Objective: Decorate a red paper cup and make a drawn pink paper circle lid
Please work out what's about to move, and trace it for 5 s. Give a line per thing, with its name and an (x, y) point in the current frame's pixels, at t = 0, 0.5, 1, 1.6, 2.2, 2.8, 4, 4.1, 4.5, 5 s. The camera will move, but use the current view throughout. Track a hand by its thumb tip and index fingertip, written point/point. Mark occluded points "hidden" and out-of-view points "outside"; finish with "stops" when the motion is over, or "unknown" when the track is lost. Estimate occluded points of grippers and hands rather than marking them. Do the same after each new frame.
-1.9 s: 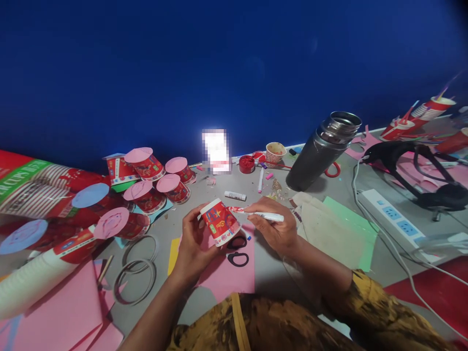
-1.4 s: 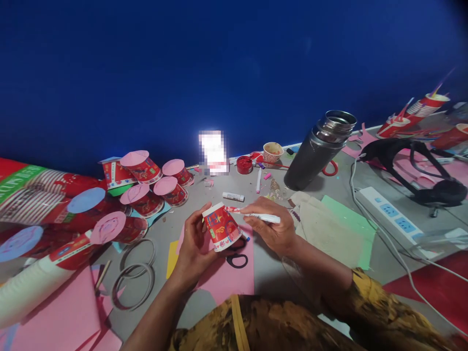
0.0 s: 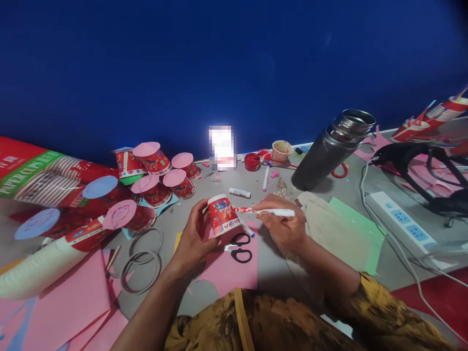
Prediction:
red paper cup: (223, 214) (226, 218) (220, 214) (206, 208) (205, 205) (207, 205) (212, 205) (211, 204) (208, 203) (217, 212)
white marker with red tip: (266, 212) (263, 216) (269, 205) (254, 196) (250, 200) (252, 198) (258, 197) (258, 193) (257, 191) (253, 193)
left hand: (226, 237)/(212, 202) (232, 238)/(215, 203) (225, 231)/(206, 202) (199, 212)/(215, 203) (187, 207)/(219, 206) (189, 208)/(218, 211) (195, 207)/(223, 212) (196, 206)/(224, 213) (191, 204)/(221, 207) (214, 221)/(217, 199)
right hand: (260, 213)/(250, 213) (256, 216)/(251, 218) (264, 206)/(257, 205) (251, 205)/(244, 194) (247, 207)/(242, 197) (250, 205)/(244, 197) (252, 201)/(246, 193) (254, 200)/(248, 190) (251, 201)/(249, 185) (251, 199)/(245, 194)

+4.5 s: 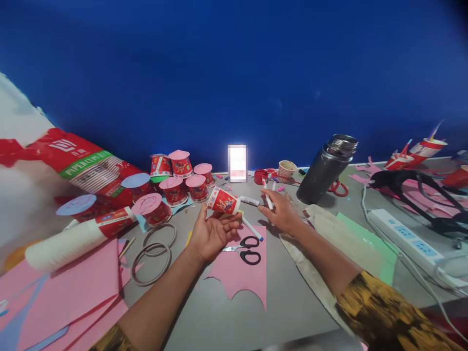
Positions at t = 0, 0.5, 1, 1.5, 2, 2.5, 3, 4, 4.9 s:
red paper cup: (223, 202) (232, 209) (234, 206) (225, 206) (226, 207) (226, 205) (227, 205) (221, 205) (230, 206)
white marker with red tip: (268, 196) (264, 196) (263, 192) (263, 202) (259, 203) (257, 207) stops
left hand: (208, 202)/(234, 207) (230, 214)/(232, 199) (238, 224)/(223, 197) (230, 216)/(215, 194) (231, 217)/(215, 195) (230, 216)/(214, 194) (233, 217)/(216, 195) (228, 216)/(212, 193) (230, 222)/(218, 195)
right hand: (261, 206)/(259, 191) (261, 203)/(256, 200) (261, 204)/(256, 203) (258, 210)/(253, 207) (253, 215)/(251, 215) (252, 216)/(250, 212) (254, 217)/(248, 208) (255, 217)/(252, 221) (253, 217)/(251, 222)

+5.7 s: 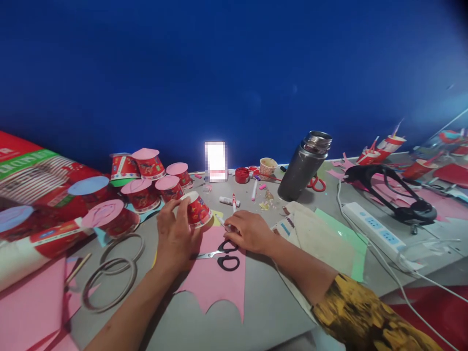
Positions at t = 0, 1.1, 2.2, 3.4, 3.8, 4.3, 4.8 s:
red paper cup: (196, 211) (194, 208) (199, 210) (198, 210) (205, 214) (207, 218) (205, 211)
white pen with blue cap: (223, 223) (248, 205) (242, 207) stops
left hand: (200, 219)/(190, 198) (192, 221)/(184, 195) (196, 227)/(189, 198) (201, 224)/(187, 198) (199, 230)/(195, 200) (202, 231)/(198, 202) (199, 222)/(194, 199)
right hand: (224, 236)/(226, 229) (251, 209)/(250, 204) (240, 206)/(250, 220) (240, 252)/(228, 256) (237, 243)/(225, 243) (236, 228)/(228, 229) (236, 228)/(228, 229)

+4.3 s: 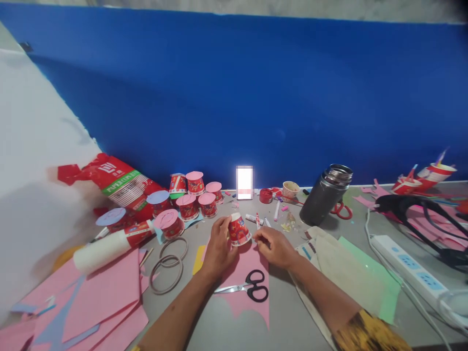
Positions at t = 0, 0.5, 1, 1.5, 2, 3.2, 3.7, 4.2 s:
red paper cup: (238, 230) (236, 225) (236, 223) (231, 221) stops
pink paper sheet with scalloped edge: (246, 275) (246, 275) (246, 275) (246, 275) (246, 275) (246, 275) (246, 275) (239, 266)
left hand: (233, 241)/(232, 216) (231, 233)/(229, 214) (234, 233)/(236, 214) (224, 234)/(226, 210) (229, 232)/(222, 209) (230, 240)/(227, 214) (201, 267)/(200, 262) (218, 255)/(211, 255)
right hand: (261, 243)/(254, 242) (261, 243)/(254, 243) (263, 240)/(257, 241) (266, 234)/(261, 234) (267, 233)/(262, 234) (264, 238)/(260, 241) (257, 276)/(258, 275) (257, 306)/(257, 293)

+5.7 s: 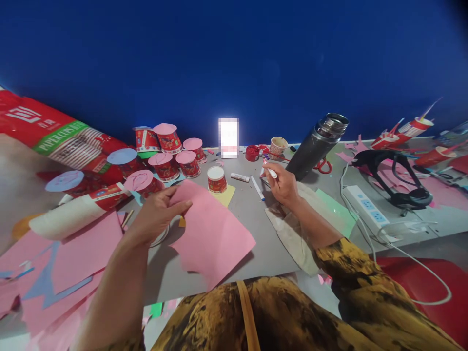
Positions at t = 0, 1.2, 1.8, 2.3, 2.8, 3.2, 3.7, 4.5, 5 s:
white marker with red tip: (270, 170) (266, 183) (266, 182) (263, 184) (263, 185) stops
pink paper sheet with scalloped edge: (211, 232) (240, 243) stops
gray metal ring: (158, 234) (222, 221) (226, 209) (226, 208) (227, 208) (227, 208) (227, 208) (227, 212) (228, 214)
left hand: (194, 201)/(190, 196) (216, 237)/(222, 239) (224, 225)/(230, 220) (223, 235)/(228, 221) (222, 237)/(229, 224) (223, 237)/(230, 224) (223, 237)/(230, 223) (215, 244)/(230, 224) (215, 244)/(229, 225)
right hand: (266, 172)/(260, 167) (263, 184)/(258, 180) (262, 184)/(258, 182) (260, 187)/(255, 185) (259, 188)/(254, 186) stops

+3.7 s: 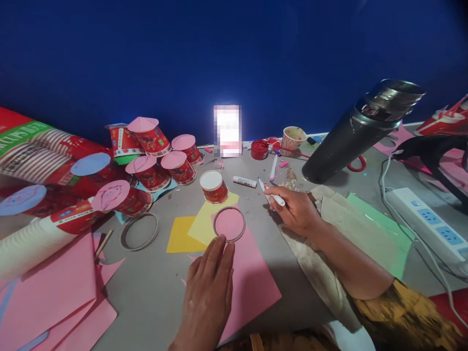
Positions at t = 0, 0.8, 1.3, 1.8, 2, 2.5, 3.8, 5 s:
white marker with red tip: (276, 196) (275, 198) (275, 198) (274, 199) (275, 199) (275, 198) (277, 195) (237, 213)
left hand: (224, 266)/(233, 246) (216, 272)/(233, 247) (216, 271)/(232, 247) (219, 271)/(232, 247) (216, 271)/(229, 245) (215, 273)/(226, 243) (216, 273)/(231, 247) (241, 265)/(243, 248)
right hand: (271, 199)/(263, 196) (270, 201)/(262, 199) (272, 203)/(263, 200) (271, 200)/(264, 200) (272, 201)/(264, 200) (272, 201)/(264, 200) (273, 198)/(264, 195) (232, 216)/(233, 216)

